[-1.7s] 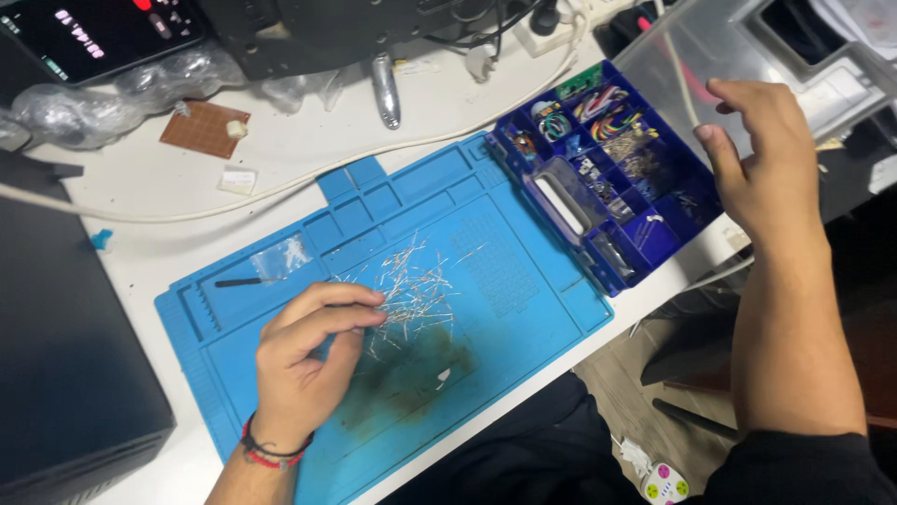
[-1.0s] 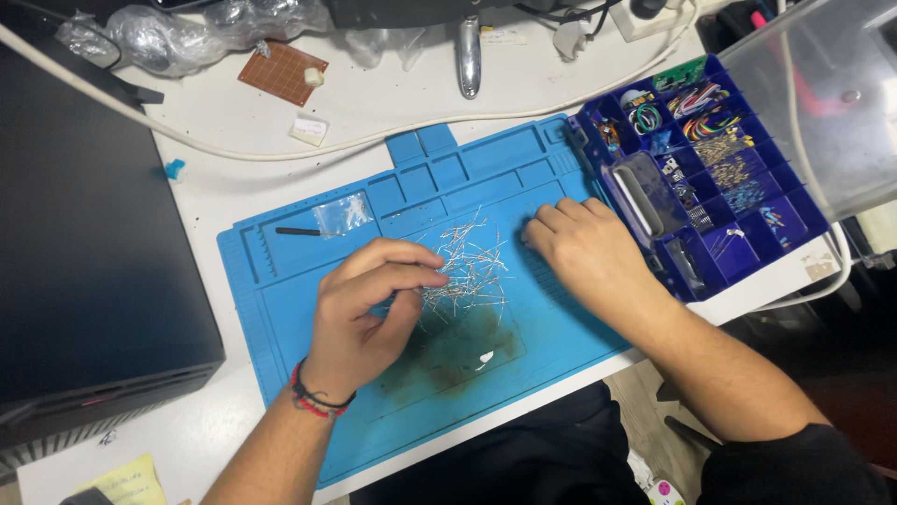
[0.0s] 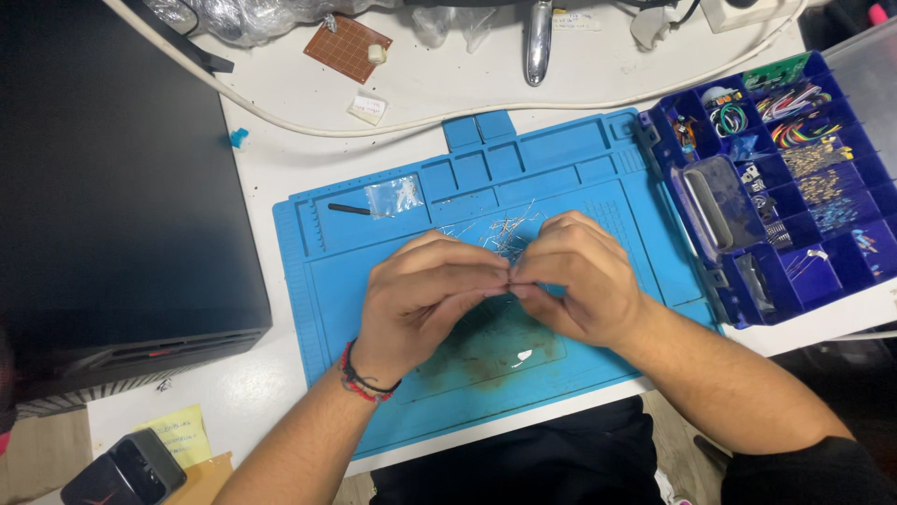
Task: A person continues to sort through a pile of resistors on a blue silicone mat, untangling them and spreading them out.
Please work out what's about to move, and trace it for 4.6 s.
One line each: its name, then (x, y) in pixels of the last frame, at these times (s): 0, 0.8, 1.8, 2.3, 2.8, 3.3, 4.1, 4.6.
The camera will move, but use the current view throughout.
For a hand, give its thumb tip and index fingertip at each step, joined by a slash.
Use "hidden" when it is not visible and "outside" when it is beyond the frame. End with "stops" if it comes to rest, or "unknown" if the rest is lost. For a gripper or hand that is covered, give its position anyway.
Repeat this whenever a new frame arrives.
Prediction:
resistor with wire leads: (509, 285) (512, 279) (512, 289) (514, 300) (519, 296) (526, 301) (523, 302) (521, 295)
left hand: (498, 285)/(512, 281) (504, 288)/(511, 284) (510, 290)/(509, 292) (512, 299)/(510, 302) (515, 298)/(518, 300) (520, 304)/(523, 303) (514, 300)/(517, 297) (512, 302)/(514, 297)
right hand: (509, 286)/(510, 278) (513, 277)/(518, 277) (507, 290)/(522, 290) (507, 300)/(519, 303) (513, 290)/(524, 294) (507, 296)/(528, 301) (514, 301)/(526, 303) (533, 290)/(535, 292)

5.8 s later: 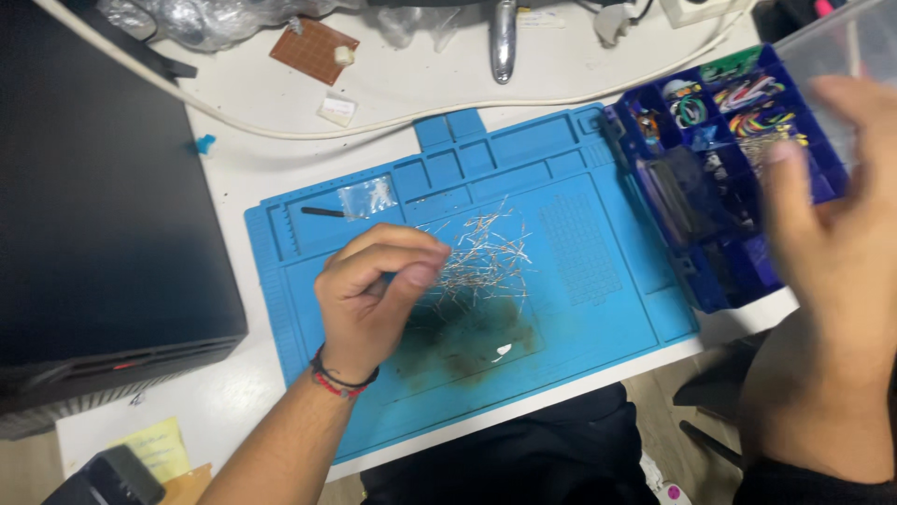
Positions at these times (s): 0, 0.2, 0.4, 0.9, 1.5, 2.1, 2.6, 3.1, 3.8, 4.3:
resistor with wire leads: hidden hidden hidden (463, 261) (459, 244) (456, 239) (474, 255) (476, 267) (473, 260) (470, 256)
left hand: (422, 265)/(441, 274) (372, 268)/(421, 309) (352, 257)/(412, 313) (372, 250)/(420, 308) (459, 251)/(448, 220) (444, 241)/(444, 236) (463, 259)/(471, 254) (466, 266)/(473, 262) (464, 268)/(471, 261) (460, 275)/(458, 250)
right hand: (738, 149)/(764, 99) (501, 275)/(476, 245) (466, 298)/(460, 263) (469, 268)/(467, 258) (465, 246)/(457, 246) (464, 250)/(465, 232) (474, 252)/(480, 253) (476, 263)/(481, 263) (476, 266)/(480, 258) (501, 238)/(494, 241)

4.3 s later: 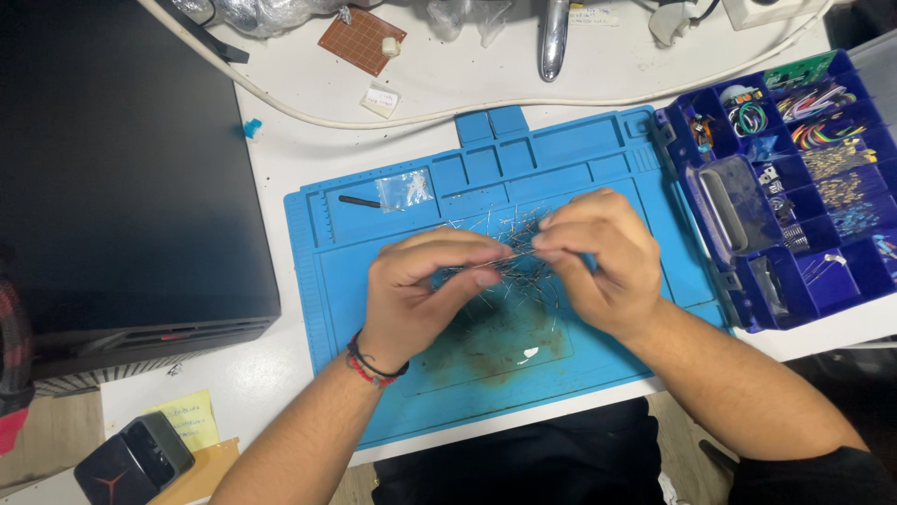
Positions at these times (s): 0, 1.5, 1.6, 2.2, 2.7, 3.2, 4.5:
resistor with wire leads: hidden hidden hidden (512, 249) (510, 255) (523, 243) (527, 271)
left hand: (500, 275)/(500, 250) (408, 239)/(468, 264) (412, 239)/(470, 264) (500, 258)/(503, 227) (497, 260)/(508, 250) (487, 243)/(497, 233) (510, 274)/(520, 271)
right hand: (544, 241)/(536, 243) (521, 263)/(517, 239) (521, 261)/(521, 245) (523, 251)/(525, 250) (517, 257)/(522, 258) (529, 246)/(535, 249) (523, 264)/(535, 270)

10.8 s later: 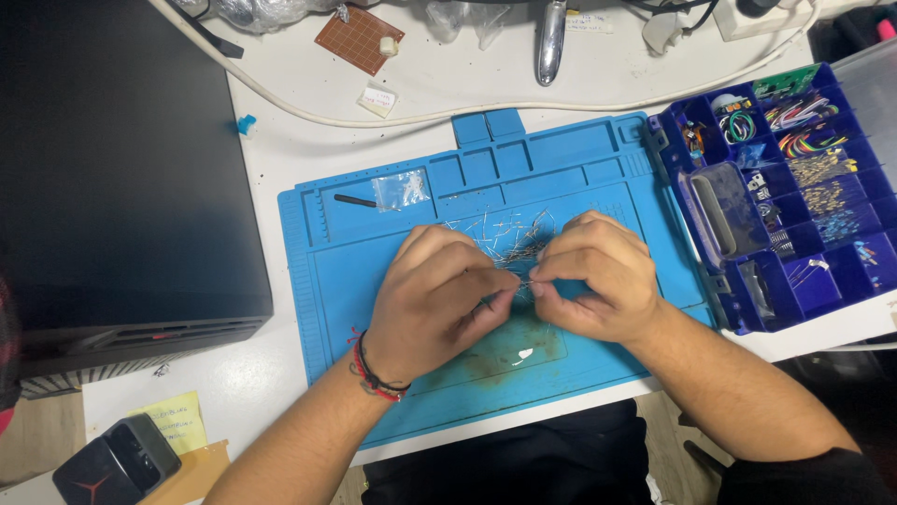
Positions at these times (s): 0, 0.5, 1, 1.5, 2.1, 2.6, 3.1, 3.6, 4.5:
resistor with wire leads: (524, 281) (527, 283) (532, 284) (561, 265) (861, 185) hidden hidden hidden hidden
resistor with wire leads: hidden hidden hidden hidden hidden hidden (485, 270) (496, 253) (499, 252)
left hand: (515, 286)/(515, 284) (517, 288)/(513, 288) (520, 287)/(521, 280) (502, 276)/(503, 273) (502, 264)/(499, 265) (480, 249)/(477, 235) (459, 239)/(468, 210) (493, 265)/(500, 240) (489, 254)/(500, 243)
right hand: (523, 278)/(533, 278) (524, 279)/(536, 281) (525, 279)/(540, 283) (599, 252)/(594, 255) outside (594, 249)/(586, 215) (496, 272)/(500, 266) (502, 255)/(501, 254) (503, 253)/(501, 249)

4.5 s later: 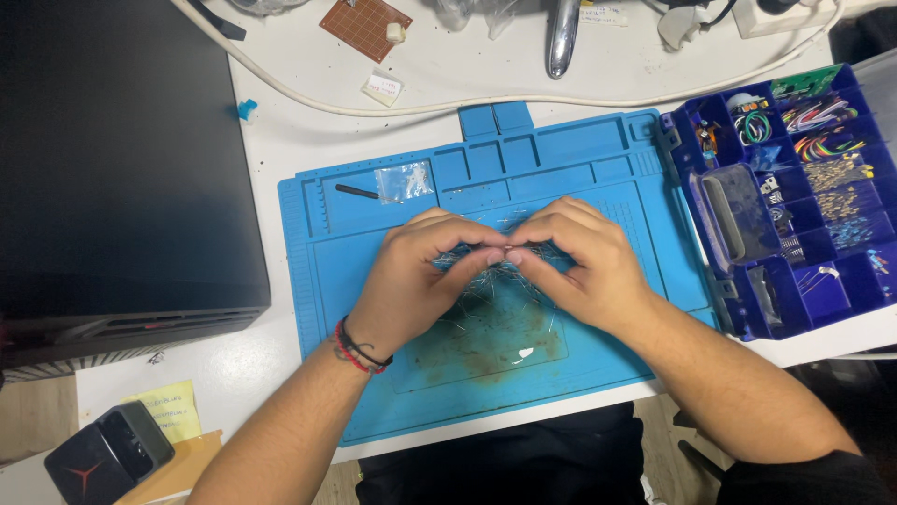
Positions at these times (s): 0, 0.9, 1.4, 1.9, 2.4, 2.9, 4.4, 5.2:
resistor with wire leads: (506, 248) (521, 263) (520, 267) (518, 269) (516, 257) (517, 255) (523, 275) (550, 242)
left hand: (495, 250)/(507, 240) (506, 270)/(513, 267) (507, 272)/(514, 267) (512, 276)/(519, 260) (505, 266)/(512, 261) (501, 262)/(512, 257) (511, 277)/(521, 275) (495, 279)/(499, 249)
right hand: (510, 249)/(507, 245) (520, 257)/(528, 261) (520, 261)/(527, 265) (518, 265)/(525, 268) (522, 254)/(526, 258) (518, 255)/(530, 249) (527, 273)/(529, 273) (566, 235)/(574, 241)

